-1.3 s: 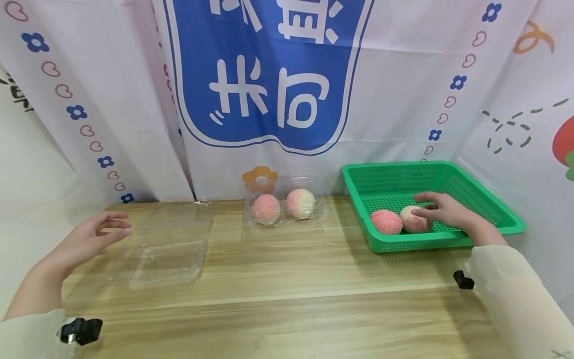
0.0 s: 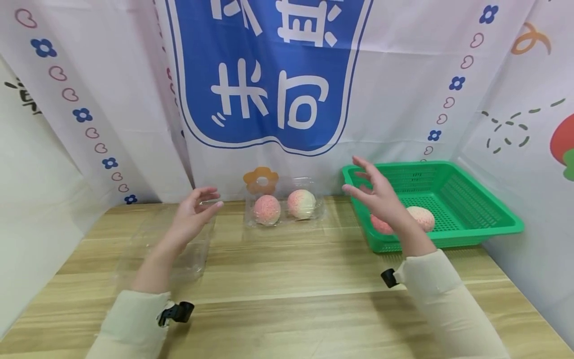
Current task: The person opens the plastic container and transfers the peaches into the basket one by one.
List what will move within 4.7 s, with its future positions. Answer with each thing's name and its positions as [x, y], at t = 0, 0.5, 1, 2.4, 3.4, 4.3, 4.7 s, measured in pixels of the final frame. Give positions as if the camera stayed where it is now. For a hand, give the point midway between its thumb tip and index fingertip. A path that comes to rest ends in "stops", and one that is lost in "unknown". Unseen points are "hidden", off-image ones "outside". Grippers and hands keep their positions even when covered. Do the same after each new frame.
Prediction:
clear plastic clamshell container: [285, 205] [285, 205] [285, 205] [285, 205] [284, 202] [286, 217] [290, 228]
pink and cream peach: [301, 204] [301, 204] [301, 204] [301, 204] [303, 201] [311, 222] [316, 234]
pink peach: [266, 210] [266, 210] [266, 210] [267, 209] [263, 209] [261, 227] [265, 236]
left hand: [212, 196] [235, 199] [242, 205] [246, 212] [242, 212] [241, 226] [245, 235]
right hand: [341, 171] [318, 185] [314, 194] [310, 208] [310, 204] [318, 219] [323, 230]

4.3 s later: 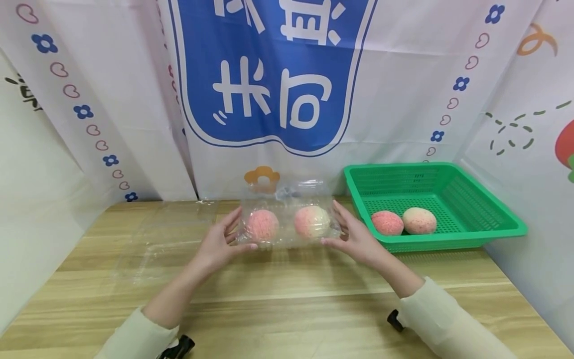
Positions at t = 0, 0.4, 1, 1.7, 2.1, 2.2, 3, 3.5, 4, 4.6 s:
clear plastic clamshell container: [287, 217] [291, 229] [296, 244] [300, 251] stops
pink and cream peach: [312, 222] [317, 234] [321, 250] [326, 257] stops
pink peach: [262, 226] [266, 235] [270, 253] [274, 259] stops
left hand: [241, 225] [245, 235] [249, 251] [253, 258] [252, 259] [251, 260] [248, 264] [248, 271] stops
right hand: [319, 219] [324, 231] [328, 247] [333, 255] [333, 255] [332, 253] [261, 255] [255, 257] [251, 258] [250, 259]

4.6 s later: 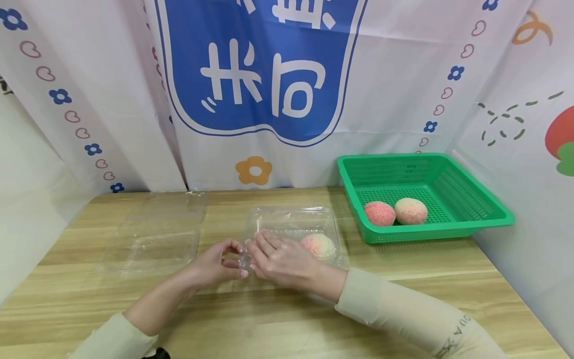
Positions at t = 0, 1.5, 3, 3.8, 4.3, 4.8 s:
right hand: [242, 253] [317, 248] [322, 239] [321, 216] [323, 200] [322, 180]

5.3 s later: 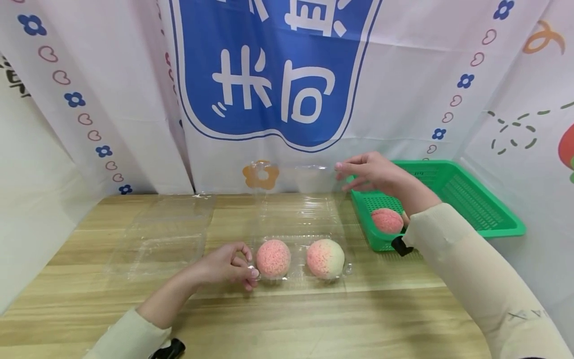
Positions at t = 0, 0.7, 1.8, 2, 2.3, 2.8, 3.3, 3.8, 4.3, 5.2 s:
right hand: [327, 169] [328, 167] [334, 163] [336, 160] [342, 163] [337, 185] [318, 218] [307, 234] [306, 248] [298, 255]

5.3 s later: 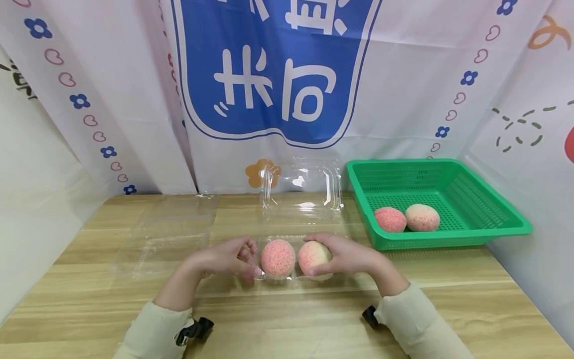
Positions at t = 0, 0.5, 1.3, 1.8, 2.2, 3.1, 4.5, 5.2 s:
pink and cream peach: [316, 258] [315, 256] [318, 248] [325, 234] [337, 220] [368, 204] [428, 191] [441, 184]
right hand: [299, 255] [299, 253] [300, 247] [310, 232] [321, 219] [352, 203] [416, 185] [428, 178]

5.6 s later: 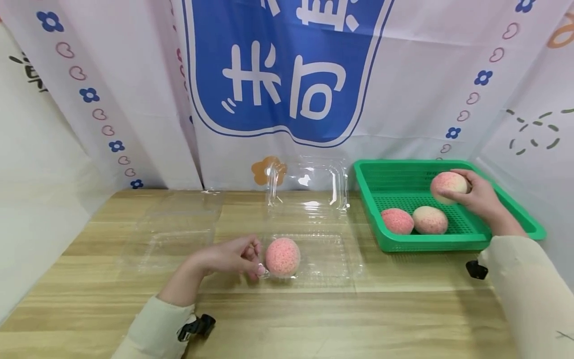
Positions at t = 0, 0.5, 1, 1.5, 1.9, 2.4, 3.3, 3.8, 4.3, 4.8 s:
pink and cream peach: [450, 187] [449, 193] [443, 200] [434, 206] [429, 204] [440, 206] stops
right hand: [436, 181] [438, 187] [430, 195] [426, 201] [426, 195] [430, 187] [416, 167] [375, 168] [321, 196] [290, 224]

